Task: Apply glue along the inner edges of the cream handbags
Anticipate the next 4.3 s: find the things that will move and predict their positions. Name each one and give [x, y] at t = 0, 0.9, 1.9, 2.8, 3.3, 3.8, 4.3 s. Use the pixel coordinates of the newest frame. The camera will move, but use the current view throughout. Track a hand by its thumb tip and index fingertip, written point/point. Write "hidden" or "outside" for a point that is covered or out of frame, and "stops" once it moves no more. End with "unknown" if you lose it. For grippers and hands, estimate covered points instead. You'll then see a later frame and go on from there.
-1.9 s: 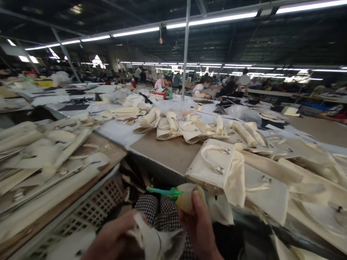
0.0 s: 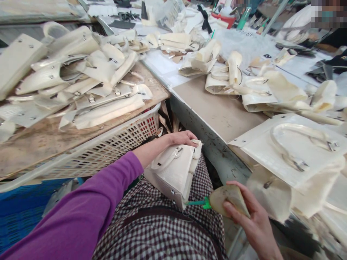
glue bottle with green nozzle: [226, 201] [236, 200] [230, 192] [236, 209] [231, 203] [231, 205] [232, 209]
cream handbag: [175, 172] [176, 172] [176, 171] [160, 167] [156, 170] [152, 183] [153, 189]
left hand: [199, 150]/[196, 148] [200, 150]/[197, 149] [200, 150]/[197, 149] [168, 146]/[169, 147] [162, 157]/[165, 161] [158, 177]/[166, 185] [156, 194]/[166, 202]
right hand: [225, 201]/[228, 186] [233, 205]/[241, 187] [227, 195]/[237, 180] [239, 208]/[243, 198] [231, 202]/[238, 194] [233, 200]/[238, 195] [232, 201]/[236, 199]

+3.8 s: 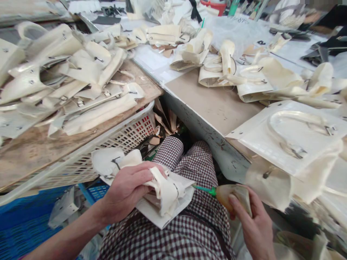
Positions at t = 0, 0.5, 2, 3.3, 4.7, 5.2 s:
glue bottle with green nozzle: [231, 198] [233, 202] [234, 213] [239, 221] [232, 207] [232, 202]
cream handbag: [147, 185] [149, 192] [150, 194] [151, 192] [152, 189] [152, 189]
left hand: [153, 179]/[162, 186] [153, 196]/[163, 204] [157, 194]/[167, 200] [161, 191]/[171, 200] [162, 190]/[174, 196] [163, 189]/[174, 197]
right hand: [233, 193]/[238, 188] [232, 195]/[236, 191] [233, 206]/[231, 201] [239, 214]/[240, 206] [235, 201]/[237, 197] [233, 197]/[238, 193]

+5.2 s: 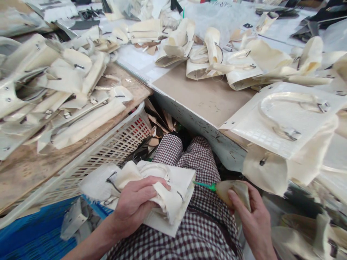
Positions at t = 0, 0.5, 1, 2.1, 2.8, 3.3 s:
glue bottle with green nozzle: [232, 194] [231, 192] [232, 193] [232, 201] [249, 201] [253, 196]
cream handbag: [144, 194] [144, 193] [144, 192] [143, 192] [142, 185] [129, 172]
left hand: [156, 191]/[167, 199] [156, 190]/[165, 198] [156, 192]/[165, 198] [157, 190]/[167, 198] [156, 173]/[163, 176] [146, 141]/[144, 145]
right hand: [231, 189]/[237, 184] [231, 187]/[235, 181] [233, 189]/[238, 183] [232, 193]/[232, 188] [255, 197]/[241, 190] [264, 192]/[250, 185]

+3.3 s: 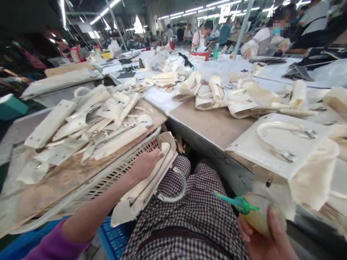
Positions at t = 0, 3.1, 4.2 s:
glue bottle with green nozzle: [260, 213] [260, 203] [238, 189]
cream handbag: hidden [175, 183] [175, 191]
left hand: [164, 156]/[162, 159] [187, 161]/[192, 159] [188, 168]/[193, 167]
right hand: [269, 208]/[257, 203] [262, 206]/[262, 188] [233, 183]/[243, 178]

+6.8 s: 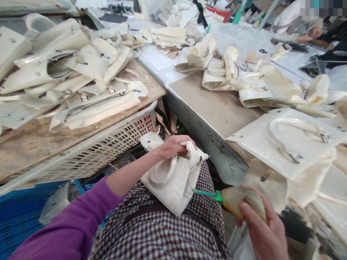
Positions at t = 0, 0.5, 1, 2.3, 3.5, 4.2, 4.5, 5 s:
glue bottle with green nozzle: [241, 202] [250, 206] [218, 191] [213, 179] [212, 180] [209, 183] [218, 184] [208, 188]
cream handbag: [172, 175] [143, 159] [129, 180] [133, 178] [132, 179] [130, 182] [131, 183] [130, 188]
left hand: [190, 151]/[194, 151] [163, 168]/[175, 170] [146, 175]/[152, 186] [149, 177]/[149, 187] [150, 181]/[150, 190] [147, 187]/[149, 196] [147, 187]/[148, 197] [137, 194]/[139, 208]
right hand: [243, 200]/[244, 189] [253, 206]/[253, 195] [216, 192]/[224, 180] [212, 179]/[217, 169] [210, 183]/[217, 171] [208, 183]/[214, 175] [218, 181]/[222, 176] [207, 185]/[212, 179]

